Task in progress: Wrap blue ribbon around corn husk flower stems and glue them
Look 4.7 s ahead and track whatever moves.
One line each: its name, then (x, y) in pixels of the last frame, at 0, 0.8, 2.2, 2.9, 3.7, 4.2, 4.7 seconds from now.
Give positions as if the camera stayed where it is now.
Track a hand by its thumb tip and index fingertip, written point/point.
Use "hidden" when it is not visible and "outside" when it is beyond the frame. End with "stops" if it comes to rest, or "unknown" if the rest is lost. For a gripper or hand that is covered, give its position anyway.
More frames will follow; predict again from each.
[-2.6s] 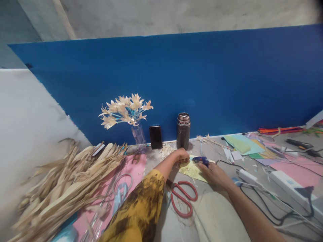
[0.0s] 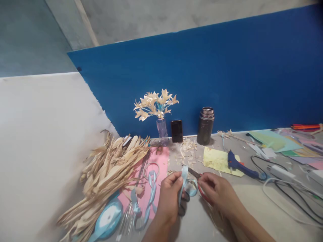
light blue satin ribbon strip: (184, 175) (187, 176) (186, 179) (186, 179) (187, 185) (194, 186) (197, 188)
corn husk flower on a stem: (186, 165) (187, 165) (185, 164) (185, 167) (185, 170) (194, 173) (198, 177)
left hand: (185, 177)/(186, 177) (187, 179)/(186, 176) (187, 181)/(183, 186) (186, 181)/(182, 183) (191, 187)/(185, 185) (200, 193)/(193, 190) (203, 197)/(196, 192)
right hand: (199, 182)/(202, 190) (197, 185)/(202, 194) (191, 203)/(197, 211) (193, 204)/(198, 211) (194, 206)/(197, 214) (196, 177)/(199, 185) (197, 179)/(201, 187)

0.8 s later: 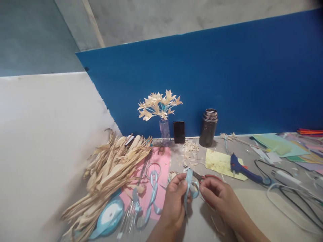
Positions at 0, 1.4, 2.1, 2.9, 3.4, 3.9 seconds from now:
light blue satin ribbon strip: (189, 177) (188, 180) (188, 179) (189, 185) (197, 187) (199, 189)
corn husk flower on a stem: (190, 165) (187, 164) (187, 167) (187, 170) (197, 174) (200, 178)
left hand: (189, 179)/(188, 177) (189, 182)/(185, 186) (188, 182)/(184, 184) (193, 188)/(187, 185) (202, 194)/(195, 191) (205, 198)/(198, 193)
right hand: (199, 187)/(204, 195) (193, 204)/(198, 212) (195, 205)/(200, 212) (196, 207)/(199, 215) (198, 178)/(201, 187) (199, 181)/(203, 188)

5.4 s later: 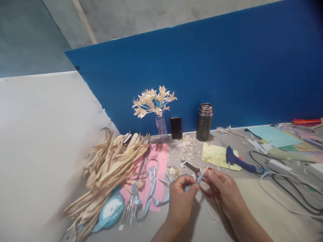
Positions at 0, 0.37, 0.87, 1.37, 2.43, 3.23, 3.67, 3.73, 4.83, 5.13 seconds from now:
light blue satin ribbon strip: (199, 179) (199, 180) (200, 182) (203, 186) (206, 190) (208, 193) (201, 189) (202, 188) (206, 195) (205, 193)
corn husk flower on a stem: (203, 171) (202, 169) (206, 173) (208, 175) (210, 179) (212, 180) (204, 176) (205, 176) (214, 182) (214, 180)
left hand: (197, 186)/(197, 186) (200, 186)/(194, 187) (200, 192)/(198, 194) (203, 194)/(202, 194) (205, 196)/(201, 198) (209, 196)/(204, 199) (203, 195)/(200, 201) (203, 195)/(200, 201) (208, 197)/(202, 201) (207, 197)/(201, 200)
right hand: (206, 171)/(204, 179) (215, 171)/(220, 183) (210, 177)/(212, 187) (213, 186)/(203, 179) (216, 183)/(209, 184) (209, 185)/(210, 189) (211, 182)/(208, 182) (211, 181)/(212, 188) (209, 191)/(208, 190) (210, 190)/(206, 187)

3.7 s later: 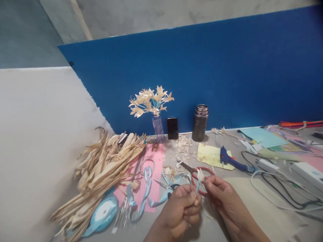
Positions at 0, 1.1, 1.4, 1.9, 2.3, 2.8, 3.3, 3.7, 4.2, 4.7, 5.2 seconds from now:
blue hot glue gun: (229, 159) (229, 159) (229, 159) (229, 159) (229, 159) (229, 159) (228, 158) (226, 157) (227, 157) (258, 143) (235, 167)
light blue satin ribbon strip: (198, 186) (202, 194) (201, 191) (185, 178) (185, 177) (190, 183) (183, 165) (188, 165) (201, 147) (201, 143) (204, 150)
corn husk flower on a stem: (200, 175) (209, 180) (209, 179) (188, 166) (191, 166) (201, 179) (186, 156) (192, 157) (205, 140) (205, 137) (210, 144)
left hand: (199, 194)/(196, 199) (203, 195)/(197, 200) (202, 195)/(197, 199) (185, 178)/(181, 183) (184, 179)/(184, 185) (179, 186)/(185, 185) (183, 170)/(181, 176) (186, 168)/(186, 172) (203, 145)/(201, 146) (202, 143)/(201, 146) (201, 154)/(202, 158)
right hand: (206, 180)/(207, 187) (204, 190)/(203, 189) (205, 188)/(201, 186) (221, 179)/(215, 178) (225, 177)/(226, 189) (211, 183)/(208, 187) (235, 162)/(232, 158) (238, 164)/(230, 157) (236, 164)/(231, 157) (252, 151)/(246, 148) (233, 175)/(228, 174)

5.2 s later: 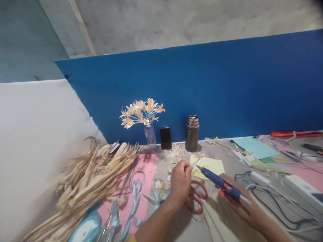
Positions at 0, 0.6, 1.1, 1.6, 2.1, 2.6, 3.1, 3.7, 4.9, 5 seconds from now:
blue hot glue gun: (222, 184) (219, 183) (219, 184) (221, 184) (221, 173) (217, 175) stops
light blue satin ribbon strip: (194, 163) (196, 165) (196, 165) (195, 165) (195, 165) (202, 175) (209, 185) stops
corn husk flower on a stem: (199, 157) (202, 158) (201, 159) (201, 158) (201, 159) (209, 168) (217, 175) (222, 178) (213, 171) (214, 171)
left hand: (190, 168)/(192, 172) (192, 169)/(193, 173) (191, 169)/(193, 173) (191, 169)/(193, 174) (195, 169)/(192, 174) (203, 180)/(196, 184) (210, 189)/(204, 195) (208, 189)/(210, 195) (210, 190)/(207, 197) (212, 193)/(207, 199)
right hand: (221, 192)/(217, 190) (219, 192)/(216, 191) (220, 193)/(217, 193) (221, 193)/(223, 196) (226, 181)/(226, 181) (214, 177)/(207, 173) (216, 182)/(215, 185) (213, 174)/(219, 182) (221, 184)/(210, 177) (219, 184)/(210, 180)

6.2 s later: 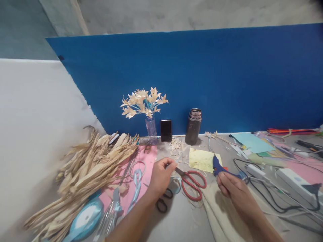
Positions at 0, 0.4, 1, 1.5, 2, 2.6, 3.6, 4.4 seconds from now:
light blue satin ribbon strip: (175, 182) (159, 153) (159, 155) (159, 155) (161, 167) (170, 167) stops
corn husk flower on a stem: (180, 156) (162, 144) (162, 145) (162, 145) (170, 151) (172, 157) stops
small corn husk flower piece: hidden hidden hidden (178, 162) (170, 162) stops
left hand: (176, 163)/(176, 168) (158, 157)/(158, 162) (157, 158)/(159, 162) (158, 158)/(159, 162) (164, 164)/(165, 167) (164, 167)/(166, 172) stops
right hand: (220, 171)/(222, 187) (189, 163)/(189, 167) (183, 160)/(184, 164) (184, 163)/(183, 165) (171, 160)/(175, 166) stops

